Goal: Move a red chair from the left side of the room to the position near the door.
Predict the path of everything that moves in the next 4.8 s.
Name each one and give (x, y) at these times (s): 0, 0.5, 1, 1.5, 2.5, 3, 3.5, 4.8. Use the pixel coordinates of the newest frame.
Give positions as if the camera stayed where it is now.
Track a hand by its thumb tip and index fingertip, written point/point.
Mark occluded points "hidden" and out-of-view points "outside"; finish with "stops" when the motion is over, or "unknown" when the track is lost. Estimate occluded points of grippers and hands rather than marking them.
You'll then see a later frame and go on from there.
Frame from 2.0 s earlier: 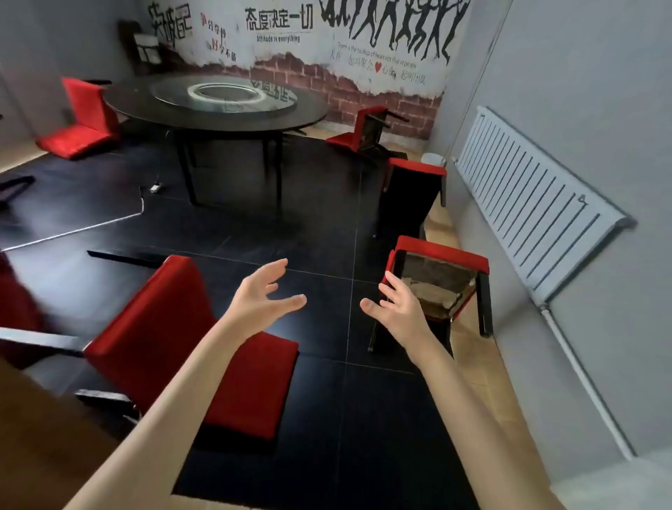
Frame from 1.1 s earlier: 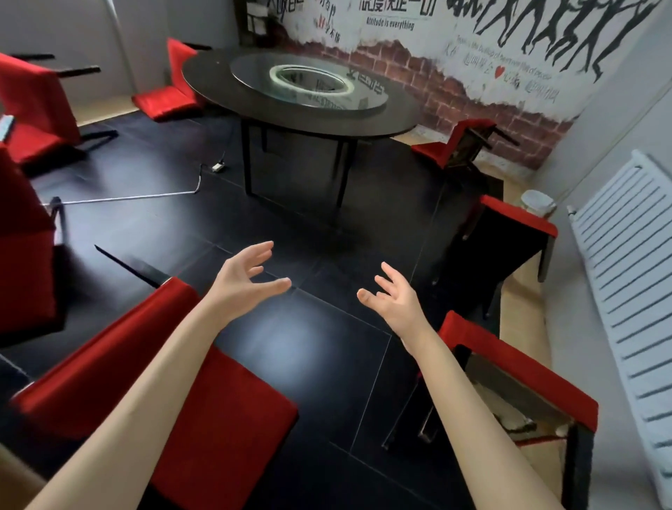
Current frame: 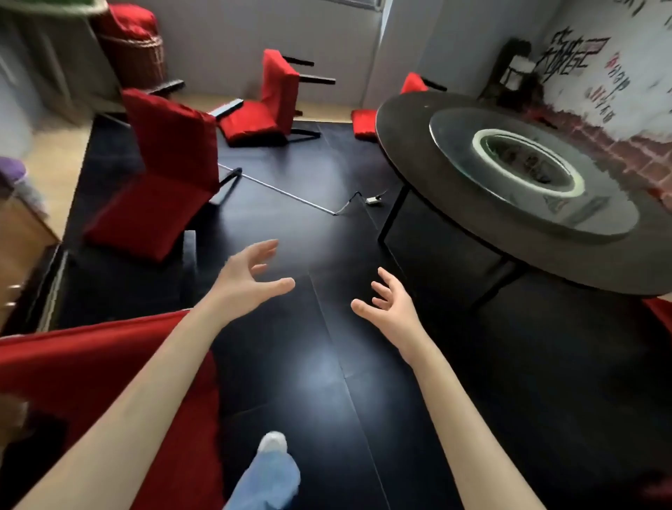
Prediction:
red chair with black legs: (116, 400) (116, 400) (116, 400) (116, 400) (116, 400) (116, 400) (144, 402) (147, 403)
left hand: (291, 282)/(278, 239) (248, 194)/(225, 165) (195, 193)/(149, 181) (179, 315)/(127, 335) (202, 454)/(178, 479) (215, 460)/(199, 493) (213, 463)/(217, 505) (200, 471)/outside
right hand: (351, 301)/(378, 267) (282, 196)/(298, 169) (225, 192)/(212, 166) (207, 292)/(171, 272) (205, 424)/(181, 411) (214, 427)/(202, 408) (209, 429)/(210, 389) (196, 428)/(217, 388)

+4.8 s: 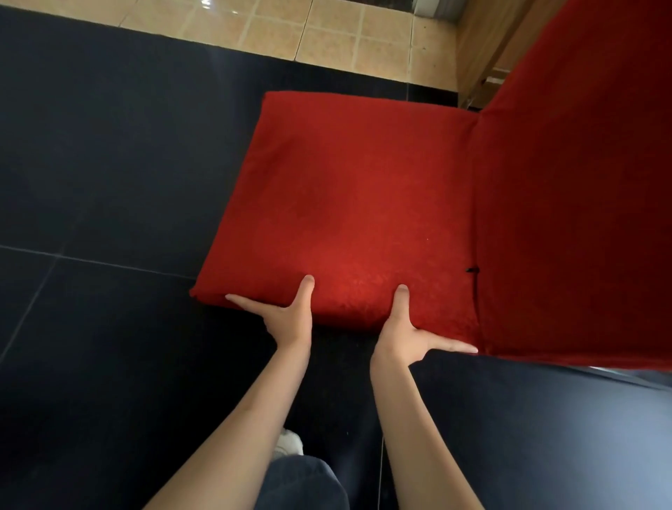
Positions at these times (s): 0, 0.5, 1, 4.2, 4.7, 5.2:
red chair with black legs: (472, 216) (472, 221) (472, 226) (314, 246) hidden outside

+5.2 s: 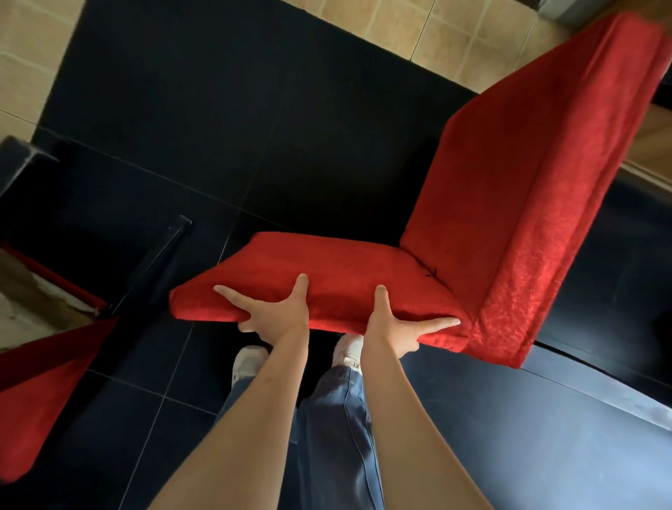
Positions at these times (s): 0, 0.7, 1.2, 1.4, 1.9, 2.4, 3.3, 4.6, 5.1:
red chair with black legs: (462, 247) (476, 215) (462, 217) (458, 214) (426, 215) (415, 217) (418, 226) (443, 223) (478, 263)
left hand: (305, 272)/(215, 287) (310, 237)/(224, 238) (285, 250)/(222, 234) (256, 265)/(194, 232) (232, 283)/(217, 229) (233, 286)/(221, 230) (230, 288)/(218, 226) (194, 276)/(185, 232) (153, 321)/(130, 225)
right hand: (382, 285)/(428, 314) (387, 250)/(463, 276) (379, 253)/(452, 263) (332, 255)/(397, 240) (280, 286)/(322, 230) (282, 290)/(307, 224) (294, 292)/(311, 225) (292, 290)/(319, 248) (310, 317)/(346, 270)

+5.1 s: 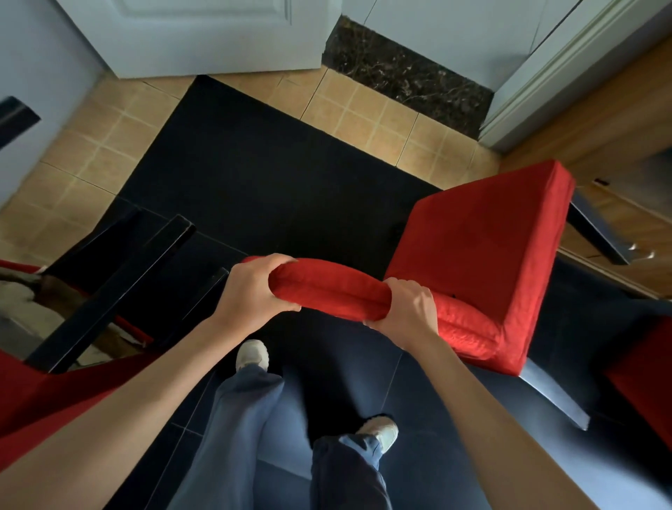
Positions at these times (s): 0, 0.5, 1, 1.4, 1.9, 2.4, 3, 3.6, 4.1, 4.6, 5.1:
red chair with black legs: (446, 284) (456, 277) (464, 270) (467, 277) (474, 276) (486, 280) (484, 287) (509, 301) (530, 319) (541, 329) (530, 334)
left hand: (302, 308)/(298, 263) (372, 318)/(367, 255) (460, 335)/(464, 256) (516, 374)/(483, 250) (553, 419)/(569, 323) (611, 478)/(617, 372) outside outside outside outside outside
right hand: (362, 318)/(381, 293) (420, 324)/(443, 296) (478, 337)/(508, 312) (516, 370)/(548, 348) (561, 413)/(598, 389) (641, 472)/outside outside outside outside outside outside

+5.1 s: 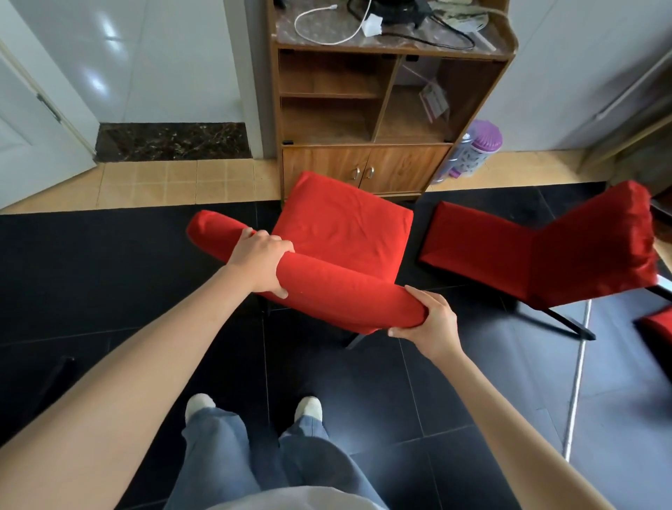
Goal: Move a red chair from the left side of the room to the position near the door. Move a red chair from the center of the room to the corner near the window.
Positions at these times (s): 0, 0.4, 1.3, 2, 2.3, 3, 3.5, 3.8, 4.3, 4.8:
red chair with black legs: (331, 261) (329, 263) (306, 260) stops
left hand: (289, 297)/(291, 255) (289, 297)/(292, 255) (380, 302)/(400, 242) (534, 309)/(531, 261) (536, 274)/(526, 235) (568, 220)/(550, 194) (535, 228)/(513, 213) (501, 247)/(485, 234) (470, 264)/(456, 253) (464, 266)/(449, 256)
right hand: (386, 337)/(403, 289) (385, 334)/(406, 287) (433, 354)/(490, 300) (582, 341)/(619, 318) (586, 307)/(615, 289) (600, 246)/(617, 241) (556, 247)/(565, 246) (520, 261)/(529, 262) (487, 277)/(506, 278) (480, 279)/(502, 281)

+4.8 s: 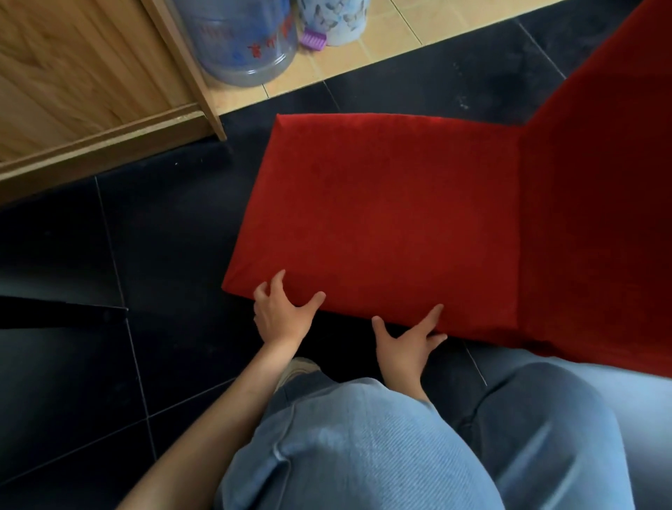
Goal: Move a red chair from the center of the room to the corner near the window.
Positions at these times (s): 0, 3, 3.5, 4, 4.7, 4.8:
red chair with black legs: (499, 226) hidden (543, 203) (553, 166) outside outside

